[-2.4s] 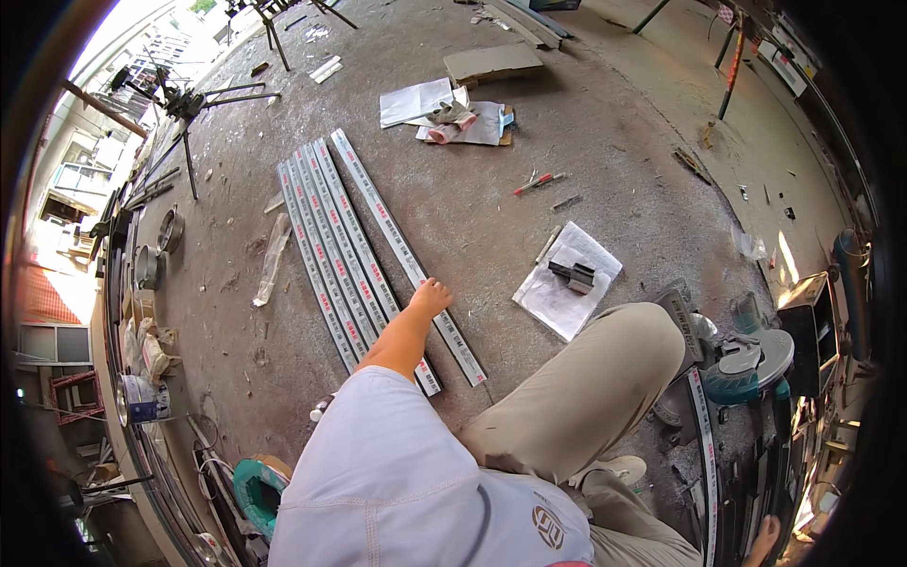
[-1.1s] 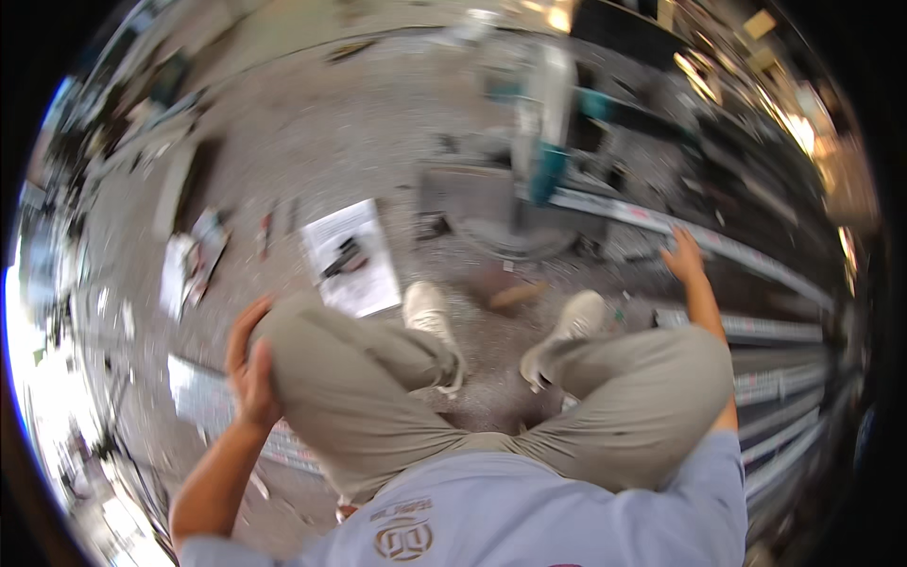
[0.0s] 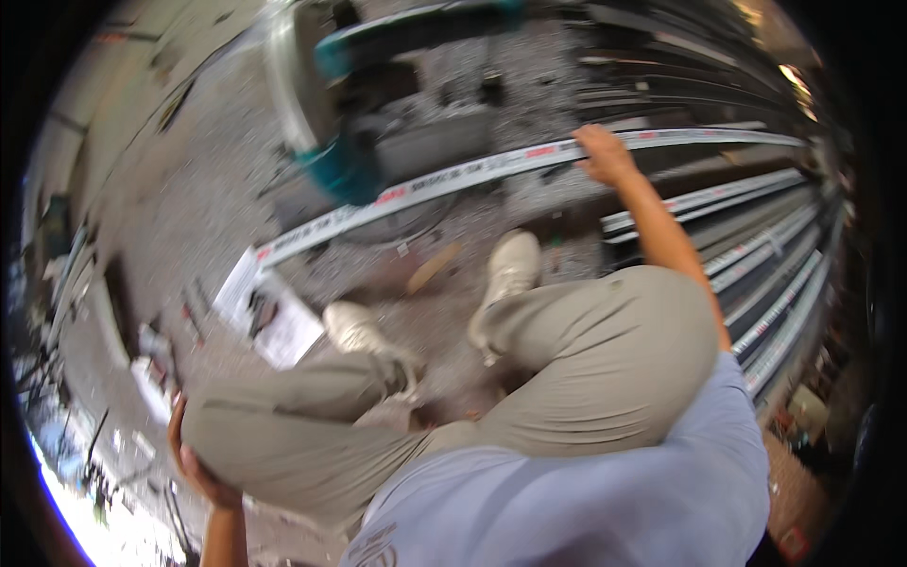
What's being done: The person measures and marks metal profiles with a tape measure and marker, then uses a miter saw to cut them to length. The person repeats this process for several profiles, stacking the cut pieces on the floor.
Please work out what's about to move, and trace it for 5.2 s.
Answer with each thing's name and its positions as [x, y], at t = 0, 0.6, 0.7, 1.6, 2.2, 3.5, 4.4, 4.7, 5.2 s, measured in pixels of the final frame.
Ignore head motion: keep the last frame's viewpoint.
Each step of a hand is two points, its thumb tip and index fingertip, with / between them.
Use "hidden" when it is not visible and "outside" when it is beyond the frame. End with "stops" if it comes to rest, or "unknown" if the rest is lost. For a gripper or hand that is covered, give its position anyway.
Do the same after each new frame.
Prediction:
long metal profile with printed film: [546, 155] [491, 165] [501, 160] [517, 139] stops
black tape measure with green blade: hidden hidden hidden hidden hidden [578, 263] [575, 249] [634, 262] [571, 182]
green and white marker pen: [560, 239] [560, 239] [560, 239] hidden hidden [586, 263] [622, 221] [660, 167] [592, 161]
left hand: [181, 443]/[184, 397] [190, 456]/[190, 408] [188, 454]/[190, 405] [195, 465]/[190, 418] [191, 464]/[187, 417] [200, 421]/[194, 393] [540, 273]/[474, 244] [84, 258]/[102, 244] [202, 291]/[212, 294]
right hand: [581, 166]/[577, 137] [567, 161]/[569, 126] [568, 164]/[565, 129] [581, 227]/[570, 220] [575, 270]/[575, 253] [567, 268]/[584, 253] [534, 274]/[568, 192] [620, 181]/[621, 140] [587, 175]/[602, 167]

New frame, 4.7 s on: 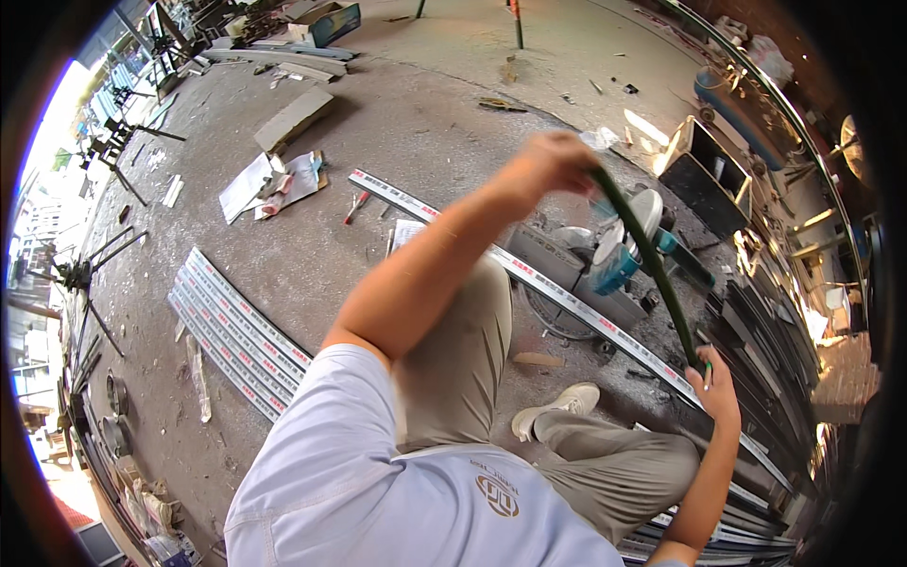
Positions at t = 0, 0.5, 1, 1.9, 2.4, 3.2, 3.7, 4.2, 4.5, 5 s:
black tape measure with green blade: [701, 369] [653, 371] [632, 350] [638, 350] [638, 351] [644, 359] [646, 355] stops
green and white marker pen: [707, 374] [658, 380] [635, 360] [639, 351] [636, 351] [624, 337] [621, 336] [614, 324] [596, 315] [594, 312]
left hand: [585, 156]/[584, 164] [391, 200]/[393, 210] [413, 215]/[413, 229] [416, 236]/[428, 214] [441, 266]/[457, 251] [596, 376]/[617, 340] [545, 329]/[573, 308] stops
right hand: [689, 371]/[700, 356] [649, 385]/[659, 386] [624, 355]/[637, 354] [625, 345]/[642, 348] [623, 346]/[639, 351] [622, 323]/[624, 323] [619, 322]/[621, 313] [603, 314]/[602, 309] [584, 310]/[585, 308] [582, 306]/[580, 307]

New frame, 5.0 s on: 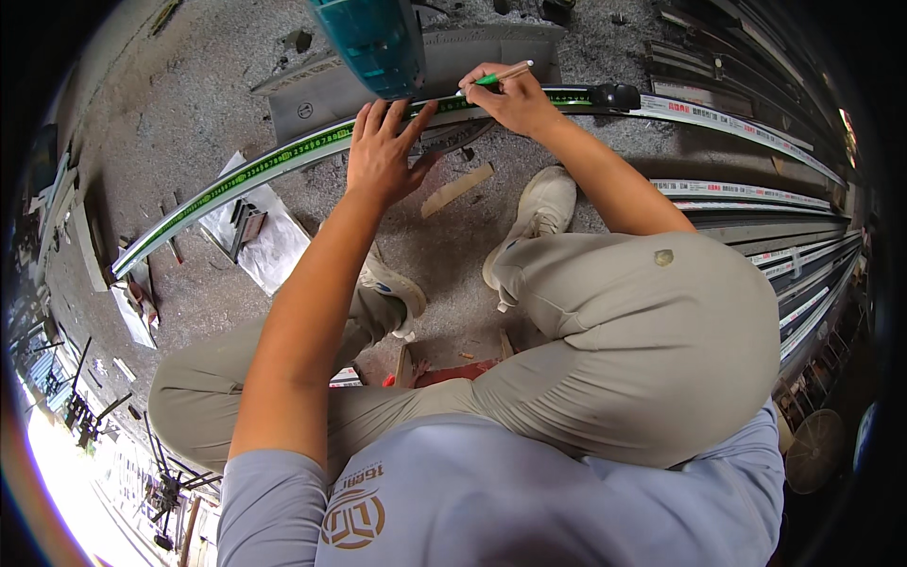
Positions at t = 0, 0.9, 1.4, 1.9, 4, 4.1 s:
long metal profile with printed film: [461, 115] [461, 115] [461, 115] [461, 115] [493, 49] [489, 51]
black tape measure with green blade: [616, 98] [615, 98] [614, 97] [613, 97] [605, 189] [605, 189]
green and white marker pen: [493, 78] [491, 80] [490, 80] [527, 85] [612, 65] [612, 65]
left hand: [436, 151]/[436, 102] [433, 150]/[434, 102] [433, 151]/[435, 101] [431, 152]/[434, 102] [290, 122]/[258, 106] [297, 117]/[261, 103]
right hand: [464, 89]/[462, 89] [462, 91]/[462, 90] [461, 91]/[461, 88] [505, 77]/[494, 63] unknown

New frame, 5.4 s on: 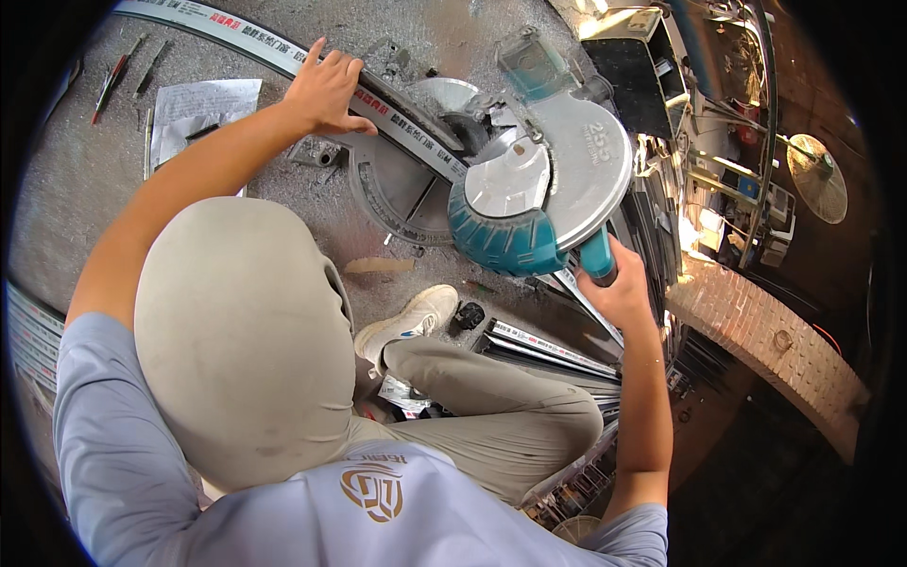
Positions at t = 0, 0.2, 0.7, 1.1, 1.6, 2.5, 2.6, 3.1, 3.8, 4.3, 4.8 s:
long metal profile with printed film: [446, 164] [445, 161] [445, 160] [446, 159] [444, 159] [448, 161] [449, 161] [447, 162] [599, 318] stops
teal and silver miter saw: [539, 184] [534, 184] [520, 193] [508, 197] [503, 197] [502, 199] [503, 198] [500, 200] [479, 194] [473, 192] [557, 168]
right hand: [581, 271]/[589, 255] [574, 273]/[586, 258] [543, 288]/[556, 264] [515, 289]/[536, 270] [507, 297]/[528, 275] [510, 288]/[529, 276] [509, 288]/[528, 276] [504, 290]/[523, 275] [476, 289]/[497, 272] [453, 283]/[473, 260] [599, 239]/[610, 218]

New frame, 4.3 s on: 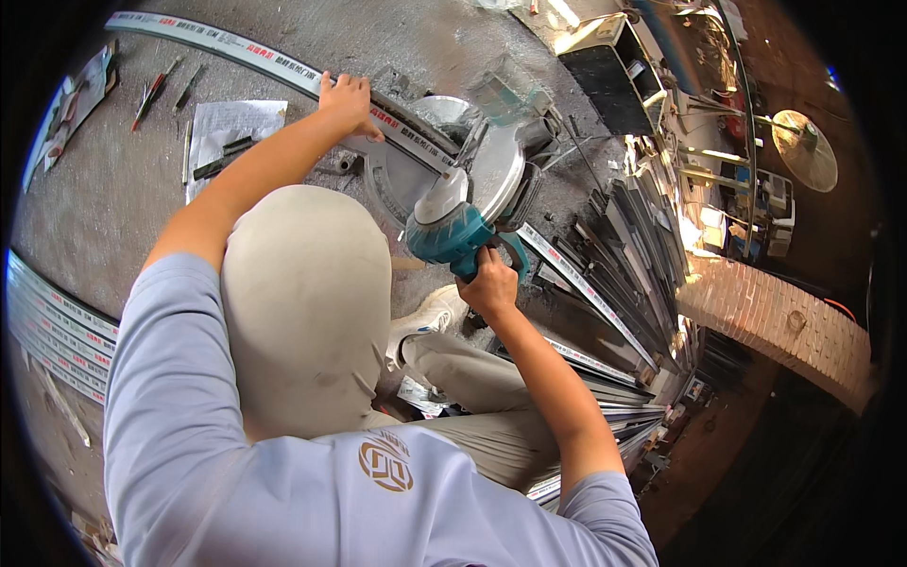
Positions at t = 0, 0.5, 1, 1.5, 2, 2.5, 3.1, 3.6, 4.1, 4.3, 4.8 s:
long metal profile with printed film: [584, 286] [584, 286] [584, 286] [584, 286] [584, 286] [584, 286] [584, 286] [584, 286] [639, 298] [620, 301] [590, 271]
short metal profile with printed film: [291, 71] [299, 74] [311, 78] [237, 77] [94, 200] [88, 304] [75, 317] stops
teal and silver miter saw: [472, 191] [536, 152] [549, 145] [535, 139] [540, 147] [542, 139] stops
left hand: [377, 141]/[363, 76] [378, 139]/[354, 91] [359, 86]/[350, 61] [299, 140]/[317, 108] [145, 226]/[155, 187] [137, 310]/[128, 283] [165, 276]/[172, 270] [166, 304]/[148, 249] [127, 272]/[139, 198] [181, 243]/[170, 180] [191, 244]/[195, 168]
right hand: [461, 274]/[477, 251] [581, 212]/[588, 194] [597, 202]/[603, 171] [594, 193]/[606, 158] [600, 177]/[611, 161] [630, 285]/[637, 278] [617, 288]/[622, 280] [553, 265]/[564, 246] [530, 262]/[544, 244] [504, 254]/[519, 240] [495, 262]/[511, 238]

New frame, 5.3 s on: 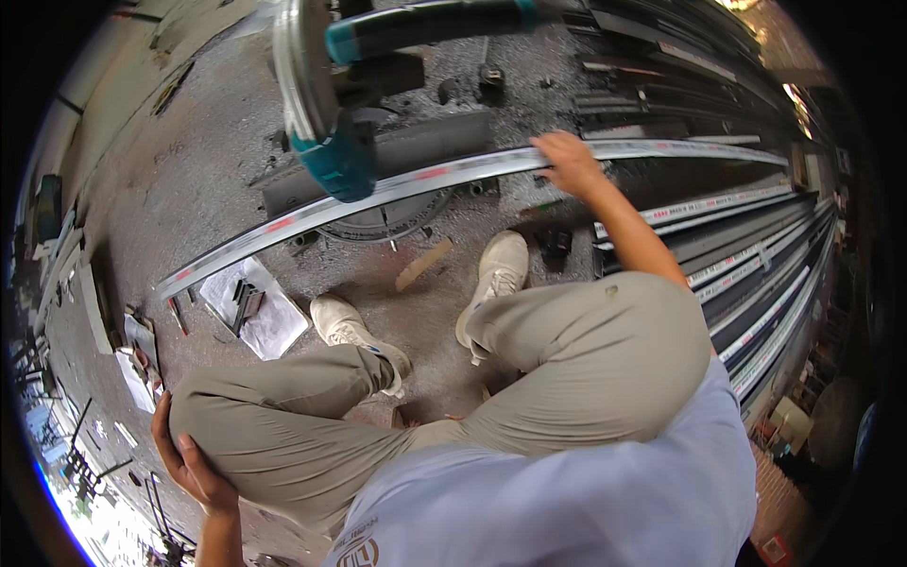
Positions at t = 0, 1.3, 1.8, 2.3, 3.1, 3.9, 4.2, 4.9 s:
long metal profile with printed film: [496, 163] [301, 469] stops
black tape measure with green blade: [558, 244] hidden [648, 148] [604, 418] [551, 181] [518, 160] [509, 151] [525, 160]
green and white marker pen: [540, 208] hidden [655, 130] [677, 348] [569, 171] [528, 163] [527, 159] [525, 151]
left hand: [180, 437]/[166, 396] [202, 428]/[177, 408] [319, 358]/[286, 307] [551, 409]/[488, 384] [201, 263]/[208, 265] [204, 261]/[216, 266] [197, 258]/[181, 268] [203, 285]/[182, 256]
right hand: [544, 170]/[535, 140] [544, 199]/[557, 184] [685, 118]/[646, 94] [602, 275]/[640, 209] [557, 177]/[570, 167] [521, 165]/[532, 152] [498, 155]/[522, 137] [503, 163]/[529, 149]

